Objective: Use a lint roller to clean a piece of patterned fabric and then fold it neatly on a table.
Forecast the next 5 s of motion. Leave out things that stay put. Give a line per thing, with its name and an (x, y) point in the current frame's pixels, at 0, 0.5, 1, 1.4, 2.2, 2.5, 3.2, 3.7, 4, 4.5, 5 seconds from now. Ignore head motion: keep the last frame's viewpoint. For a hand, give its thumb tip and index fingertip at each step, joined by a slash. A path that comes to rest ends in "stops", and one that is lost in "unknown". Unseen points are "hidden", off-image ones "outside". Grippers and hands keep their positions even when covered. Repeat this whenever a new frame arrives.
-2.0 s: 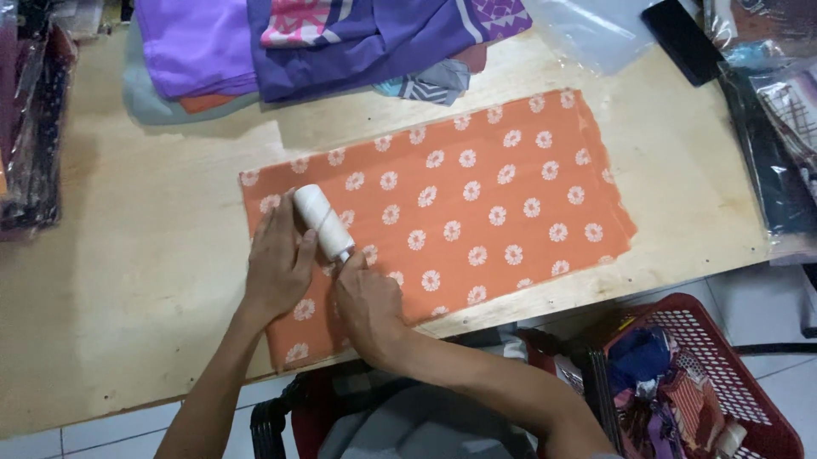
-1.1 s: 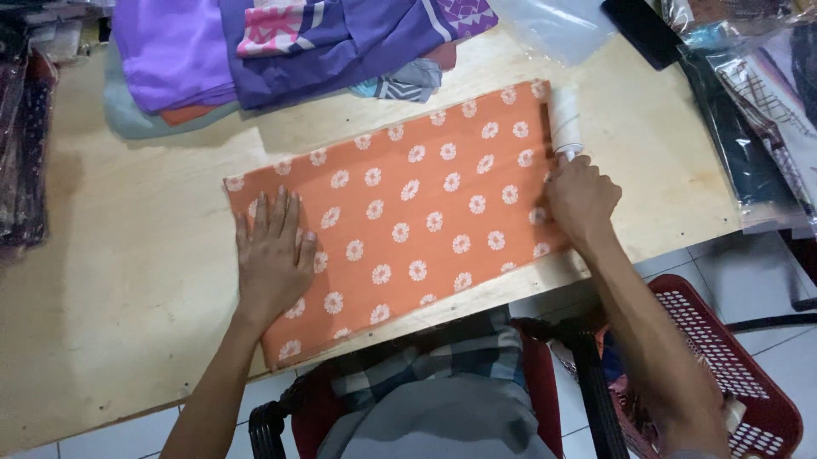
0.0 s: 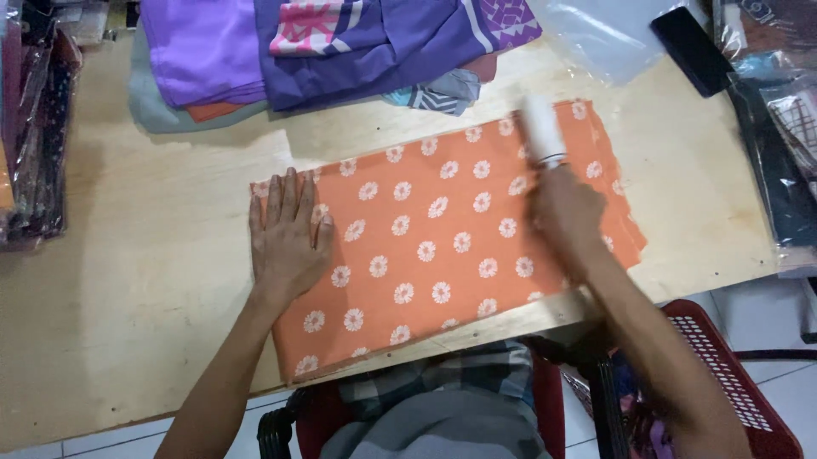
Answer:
white lint roller: (546, 144) (493, 160) (382, 242) (570, 168) (380, 265) (424, 234) (619, 180) (366, 286) (424, 248) (598, 205) (454, 275)
left hand: (327, 215)/(308, 176) (325, 219)/(305, 184) (345, 244)/(319, 202) (351, 249)/(325, 206) (350, 262)/(319, 207) (358, 264)/(329, 216) (357, 268)/(331, 222) (350, 277)/(307, 221) (365, 280)/(332, 227) (367, 283)/(329, 229) (367, 295)/(338, 231)
right hand: (544, 181)/(553, 183) (491, 203)/(507, 209) (406, 276)/(409, 283) (564, 211)/(571, 221) (397, 298)/(412, 306) (443, 275)/(448, 279) (605, 209)/(612, 228) (387, 317)/(400, 321) (436, 296)/(444, 298) (586, 241)/(601, 250) (464, 319)/(483, 314)

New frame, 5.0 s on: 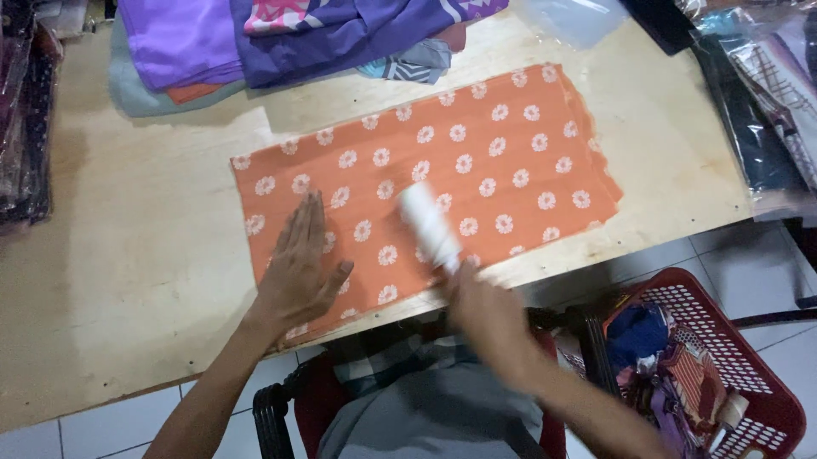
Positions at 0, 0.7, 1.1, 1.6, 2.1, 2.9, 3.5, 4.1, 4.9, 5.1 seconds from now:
orange floral fabric: (426, 198) (426, 198) (426, 198) (426, 198) (426, 198) (426, 198) (426, 198) (422, 200) (328, 181) (315, 210)
white lint roller: (438, 240) (573, 200) (555, 216) (513, 246) (656, 202) (656, 123) (643, 128) stops
left hand: (352, 260)/(320, 201) (361, 277)/(343, 212) (363, 276)/(345, 216) (413, 260)/(415, 206) (429, 246)/(429, 198) (546, 141)/(549, 110) (549, 99)/(539, 59) (543, 76)/(534, 72) (317, 92)/(307, 93) (199, 145)/(197, 141)
right hand: (450, 284)/(469, 278) (566, 233)/(584, 255) (557, 258)/(571, 269) (515, 282)/(540, 292) (649, 233)/(653, 258) (645, 165)/(667, 165) (562, 203)/(611, 184) (566, 186)/(582, 198) (329, 274)/(318, 240) (276, 321)/(271, 264)

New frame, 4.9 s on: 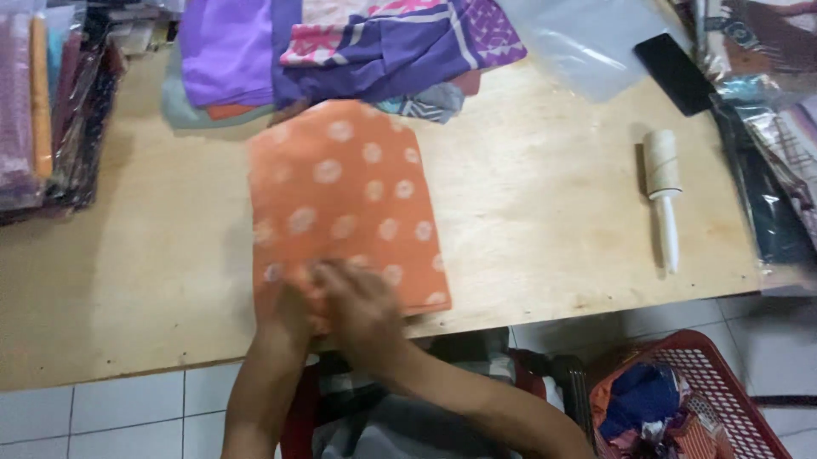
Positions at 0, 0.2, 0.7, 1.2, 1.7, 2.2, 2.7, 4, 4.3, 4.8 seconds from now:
orange floral fabric: (347, 213) (335, 236) (334, 256) (338, 259) (338, 252) (342, 257) (336, 252) (332, 243) (333, 244) (325, 249)
left hand: (349, 133)/(341, 132) (241, 166)/(242, 162) (272, 277)/(265, 276) (287, 316)/(270, 302) (357, 162)/(351, 130) (375, 155)/(370, 150) (376, 152)/(365, 151) (374, 152)/(367, 154) (373, 155)/(368, 154) (362, 183)/(355, 162)
right hand: (333, 302)/(326, 269) (278, 338)/(283, 283) (423, 304)/(434, 261) (430, 309)/(441, 273) (388, 143)/(375, 127) (374, 131)/(374, 138) (360, 123)/(363, 136) (364, 122)/(380, 144) (378, 131)/(391, 141) (375, 184)/(383, 162)

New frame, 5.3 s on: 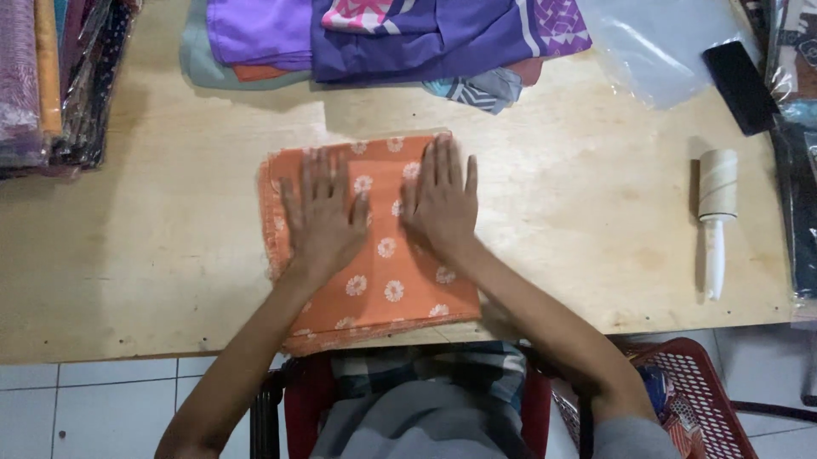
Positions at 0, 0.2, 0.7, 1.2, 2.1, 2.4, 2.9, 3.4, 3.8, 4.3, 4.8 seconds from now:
orange floral fabric: (373, 240) (373, 240) (373, 240) (373, 240) (373, 240) (373, 240) (374, 249) (428, 232) (542, 241) (477, 248) (477, 248)
left hand: (365, 194)/(343, 157) (350, 213)/(322, 176) (367, 264)/(334, 222) (375, 268)/(342, 224) (323, 302)/(288, 266) (385, 240)/(365, 194) (439, 159)/(429, 148) (409, 128)/(406, 121) (409, 175)/(393, 169) (422, 174)/(411, 138) (450, 203)/(427, 157)
right hand: (405, 185)/(427, 148) (399, 239)/(415, 196) (419, 297)/(429, 250) (391, 171)/(403, 132) (452, 306)/(455, 261) (457, 279)/(478, 264) (458, 264)/(475, 261) (525, 271)/(522, 268) (739, 190)/(766, 199) (514, 159)/(520, 147) (509, 198)/(521, 164)

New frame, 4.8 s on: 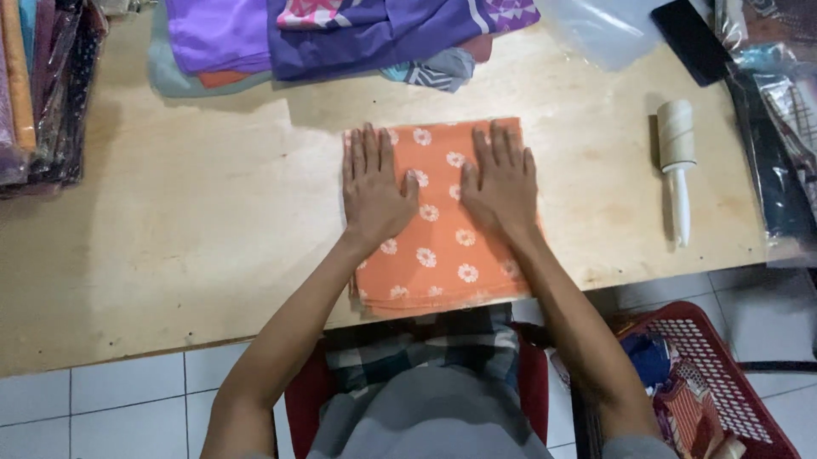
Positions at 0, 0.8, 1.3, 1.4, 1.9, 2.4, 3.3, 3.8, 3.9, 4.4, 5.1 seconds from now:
white lint roller: (678, 161) (678, 161) (688, 157) (679, 157) (437, 277) (502, 263) (570, 256) (600, 254) (602, 254) (619, 229) (654, 246)
left hand: (412, 176)/(384, 133) (422, 253)/(400, 205) (409, 248)/(398, 200) (411, 243)/(405, 190) (404, 275)/(397, 195) (404, 291)/(392, 198) (400, 287)/(391, 198) (402, 288)/(394, 199) (404, 289)/(398, 203) (532, 267)/(534, 252) (548, 264)/(551, 258)
right hand: (467, 164)/(477, 131) (488, 240)/(500, 201) (652, 199)/(699, 185) (663, 196)/(686, 192) (456, 325)/(469, 311) (500, 307)/(515, 316) (559, 296)/(570, 310) (594, 290)/(603, 306) (595, 288)/(606, 301) (610, 264)/(611, 272) (643, 284)/(642, 292)

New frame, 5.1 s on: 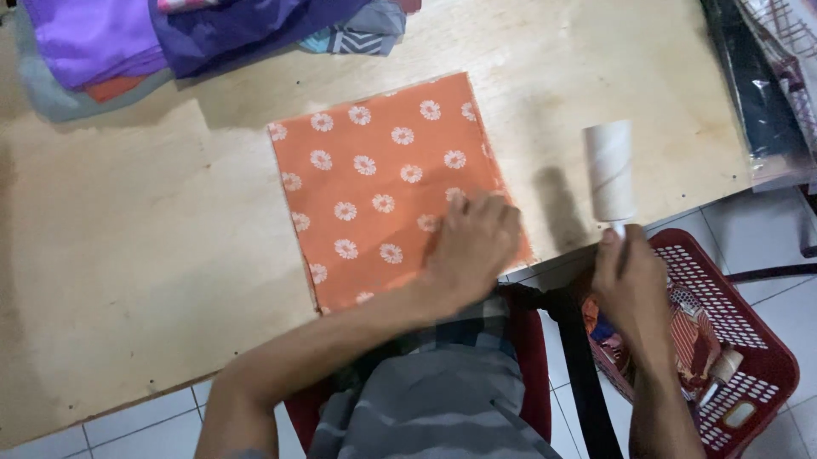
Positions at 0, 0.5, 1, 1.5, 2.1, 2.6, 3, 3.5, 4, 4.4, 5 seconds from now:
white lint roller: (613, 195) (607, 187) (461, 188) (432, 131) (446, 202) (467, 292) (457, 182) (471, 250) (468, 176) (480, 283) (591, 302)
left hand: (508, 230)/(509, 223) (555, 344)/(556, 332) (345, 129)/(359, 112) (368, 137)/(375, 103) (398, 141)/(415, 111) (402, 140)/(418, 110) (406, 146)/(414, 111) (400, 142)/(416, 111) (401, 140)/(418, 108) (402, 140)/(417, 111) (438, 273)/(450, 241)
right hand: (606, 235)/(607, 242) (601, 234)/(600, 238) (497, 199)/(497, 188) (462, 139)/(478, 148) (473, 186)/(493, 198) (494, 265)/(511, 272) (489, 163)/(515, 192) (500, 227)/(521, 242) (501, 162)/(528, 194) (511, 254)/(529, 265) (618, 279)/(593, 279)

